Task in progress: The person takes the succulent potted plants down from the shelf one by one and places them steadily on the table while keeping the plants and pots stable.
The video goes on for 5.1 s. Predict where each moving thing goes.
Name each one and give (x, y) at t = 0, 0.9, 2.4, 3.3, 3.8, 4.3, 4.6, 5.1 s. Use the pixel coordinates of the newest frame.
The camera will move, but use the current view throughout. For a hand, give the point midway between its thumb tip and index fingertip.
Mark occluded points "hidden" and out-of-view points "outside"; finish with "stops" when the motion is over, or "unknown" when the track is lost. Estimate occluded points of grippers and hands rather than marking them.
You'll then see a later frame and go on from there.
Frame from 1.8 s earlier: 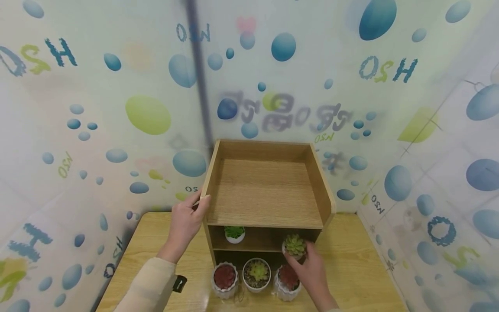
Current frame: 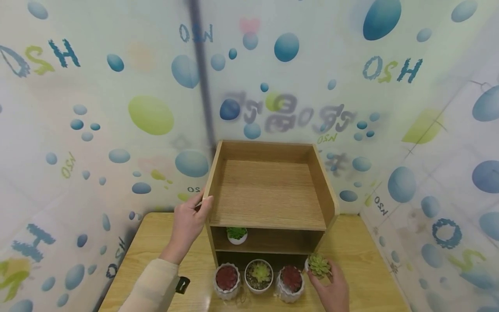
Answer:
small yellow-green succulent in white pot: (317, 266) (321, 276) (317, 284) (314, 288) stops
right hand: (312, 266) (315, 275) (310, 286) (306, 289) (308, 291) (310, 287) (316, 273) (323, 251)

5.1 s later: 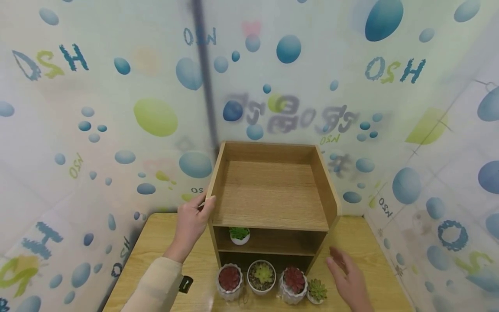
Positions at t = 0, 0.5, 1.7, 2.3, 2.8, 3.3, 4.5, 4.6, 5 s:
left hand: (208, 192) (208, 191) (208, 191) (208, 192) (208, 191) (209, 198) (211, 234) (212, 236) (223, 240)
right hand: (325, 252) (334, 226) (328, 196) (332, 203) stops

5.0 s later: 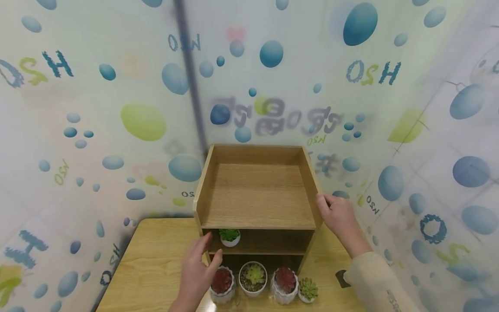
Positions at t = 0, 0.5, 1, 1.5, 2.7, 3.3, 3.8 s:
small bright green succulent in white pot: (229, 237) (229, 237) (229, 237) (229, 237) (229, 239) (228, 248) (229, 260)
left hand: (212, 242) (219, 240) (223, 235) (225, 233) (226, 237) (225, 249) (228, 261)

